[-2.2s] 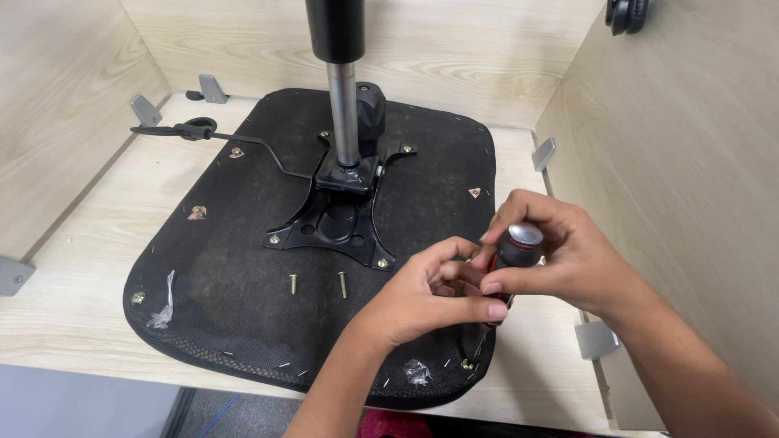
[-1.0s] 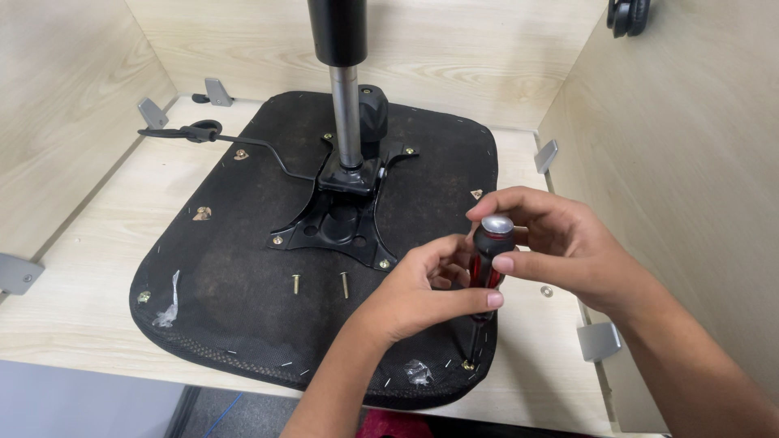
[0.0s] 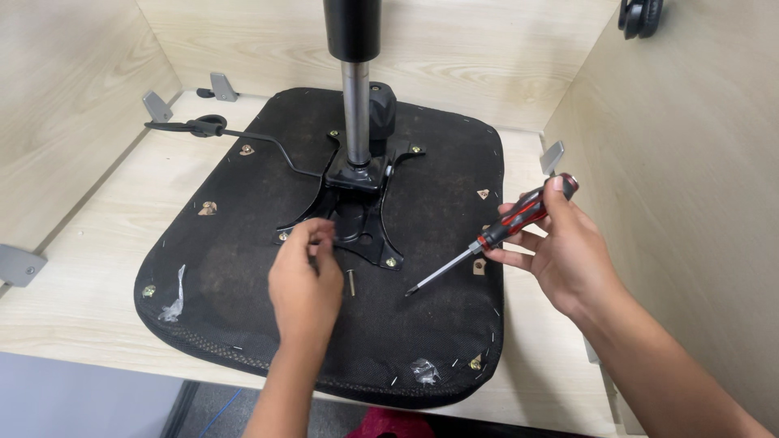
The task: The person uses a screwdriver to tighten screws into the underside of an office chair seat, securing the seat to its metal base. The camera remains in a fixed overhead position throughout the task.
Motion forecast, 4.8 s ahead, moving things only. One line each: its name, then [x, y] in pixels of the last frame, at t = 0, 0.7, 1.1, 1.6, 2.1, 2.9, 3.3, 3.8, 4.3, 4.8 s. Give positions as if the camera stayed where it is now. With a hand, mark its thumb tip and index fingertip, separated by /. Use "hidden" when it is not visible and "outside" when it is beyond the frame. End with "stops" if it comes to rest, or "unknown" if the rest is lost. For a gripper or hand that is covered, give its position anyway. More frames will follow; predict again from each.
red and black screwdriver: [506, 227] [495, 233] [505, 224] [545, 182] [574, 167] [557, 176] [557, 176] [544, 172] [529, 177] [526, 173]
brass screw: [352, 282] [352, 282] [366, 279] [447, 240] [492, 240] [486, 246] stops
left hand: [328, 244]/[329, 228] [343, 291]/[337, 261] [371, 287]/[363, 274] [449, 250]/[447, 235] [483, 251]/[483, 247] [480, 261]/[479, 256] stops
right hand: [558, 181]/[524, 208] [545, 204]/[521, 219] [553, 187]/[529, 206] [583, 144]/[567, 152] [599, 140]/[595, 141] [577, 146]/[573, 143] [577, 148]/[574, 142] [548, 158]/[561, 119] [512, 190]/[536, 121] [517, 185]/[538, 126]

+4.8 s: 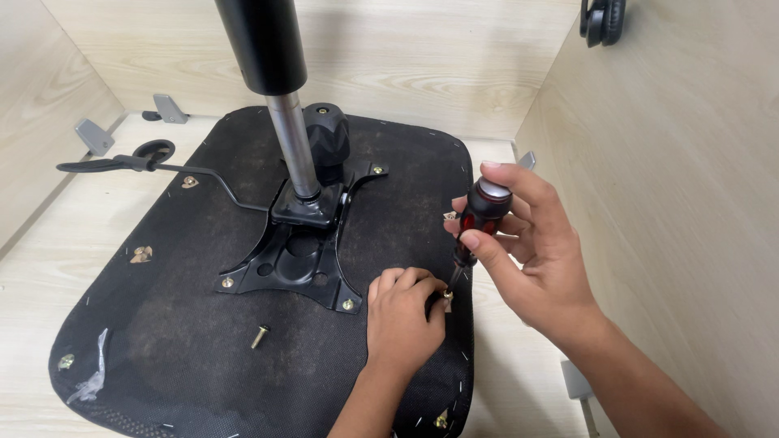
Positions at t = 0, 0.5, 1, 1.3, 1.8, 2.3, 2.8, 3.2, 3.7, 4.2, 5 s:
red and black screwdriver: [477, 226] [496, 222] [482, 221] [504, 225] [496, 224] [498, 231] [507, 226] [486, 219] [486, 218] [480, 219] [484, 225]
left hand: [443, 301]/[443, 292] [447, 305]/[449, 296] [443, 303]/[445, 293] [444, 304]/[446, 294] [440, 306]/[443, 295] [424, 260]/[437, 235] [479, 256]/[490, 208] [480, 248]/[483, 203] [474, 245]/[477, 191] [475, 251]/[458, 203] [473, 253]/[478, 220]
right hand: [469, 238]/[486, 174] [480, 219]/[500, 163] [466, 237]/[490, 154] [477, 226]/[526, 181] [483, 229]/[513, 170] [454, 246]/[495, 201] [462, 230]/[513, 204] [499, 213]/[486, 170] [469, 232]/[488, 185] [465, 239]/[484, 185] [465, 244]/[481, 192]

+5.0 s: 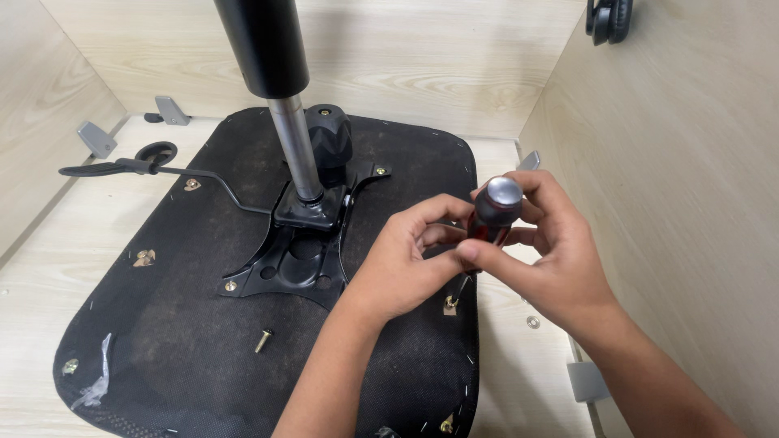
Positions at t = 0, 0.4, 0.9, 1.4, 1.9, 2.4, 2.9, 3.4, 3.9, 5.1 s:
left hand: [476, 254]/[482, 221] [481, 256]/[477, 209] [478, 256]/[485, 221] [483, 255]/[493, 226] [487, 256]/[487, 230] [483, 266]/[483, 240] [480, 263]/[479, 228] [480, 264]/[478, 228] [484, 265]/[487, 243] [486, 269]/[470, 229]
right hand: [469, 245]/[485, 193] [477, 237]/[494, 190] [479, 235]/[490, 198] [485, 233]/[486, 186] [495, 230]/[486, 187] [472, 246]/[491, 178] [465, 246]/[498, 191] [479, 240]/[488, 197] [488, 232]/[497, 186] [476, 237]/[493, 185]

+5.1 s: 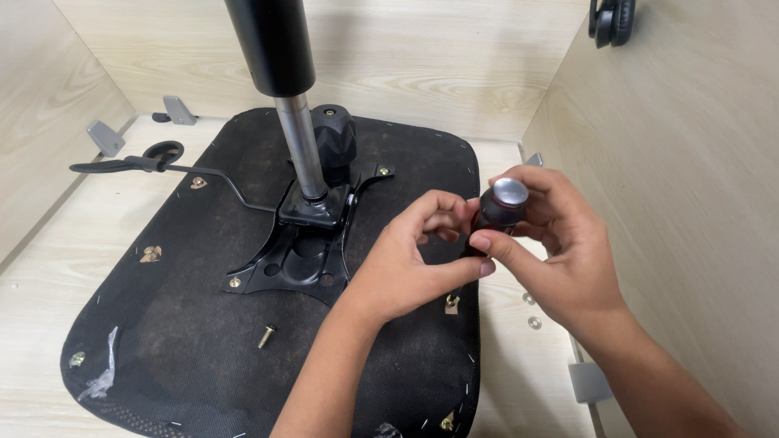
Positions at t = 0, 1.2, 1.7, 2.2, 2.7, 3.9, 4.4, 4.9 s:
left hand: [489, 268]/[473, 228] [477, 260]/[484, 227] [494, 268]/[493, 231] [494, 261]/[493, 230] [496, 267]/[491, 226] [495, 255]/[498, 230] [483, 257]/[475, 222] [489, 245]/[492, 206]
right hand: [480, 237]/[497, 186] [461, 251]/[491, 197] [479, 241]/[494, 192] [502, 232]/[491, 171] [472, 248]/[504, 203] [506, 210]/[488, 171] [477, 235]/[499, 194] [511, 217]/[491, 174]

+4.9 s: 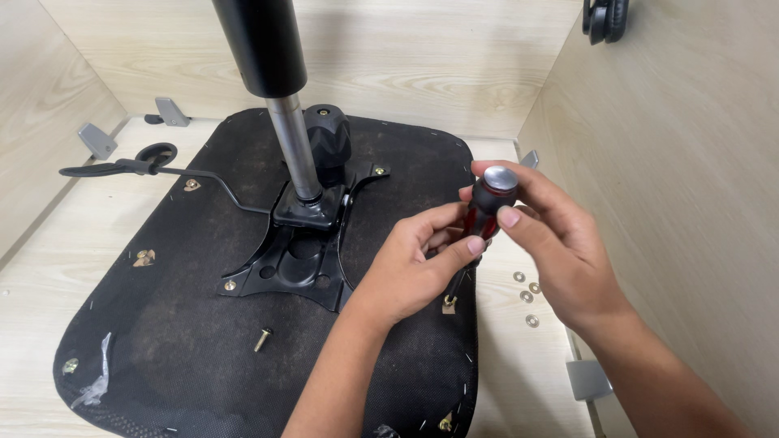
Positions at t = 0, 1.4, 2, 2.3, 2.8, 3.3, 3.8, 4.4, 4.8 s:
left hand: [484, 244]/[487, 204] [487, 251]/[484, 221] [479, 255]/[478, 215] [492, 246]/[477, 199] [487, 251]/[479, 209] [479, 254]/[473, 217] [477, 249]/[472, 208] [486, 255]/[472, 207] [479, 260]/[474, 228]
right hand: [506, 216]/[485, 173] [498, 221]/[479, 165] [460, 241]/[480, 176] [496, 219]/[478, 170] [476, 232]/[479, 168] [467, 240]/[492, 183] [489, 221]/[481, 171] [478, 242]/[482, 172] [464, 245]/[488, 189]

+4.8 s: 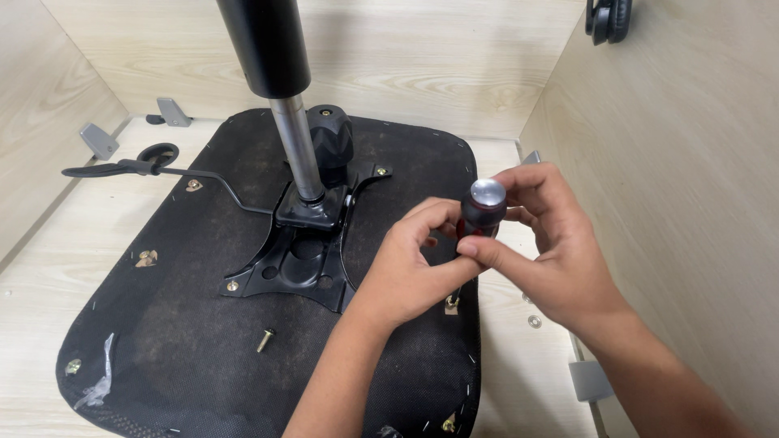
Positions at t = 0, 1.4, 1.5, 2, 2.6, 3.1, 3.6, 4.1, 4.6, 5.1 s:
red and black screwdriver: [477, 226] [487, 227] [487, 230] [489, 223] [494, 227] [482, 223] [486, 226] [476, 229] [470, 227] [493, 232]
right hand: [467, 246]/[491, 190] [474, 246]/[488, 198] [468, 251]/[499, 206] [505, 224]/[481, 173] [465, 244]/[511, 194] [491, 235]/[482, 189] [478, 243]/[475, 186] [468, 249]/[474, 193] [475, 243]/[461, 194] [490, 247]/[485, 188]

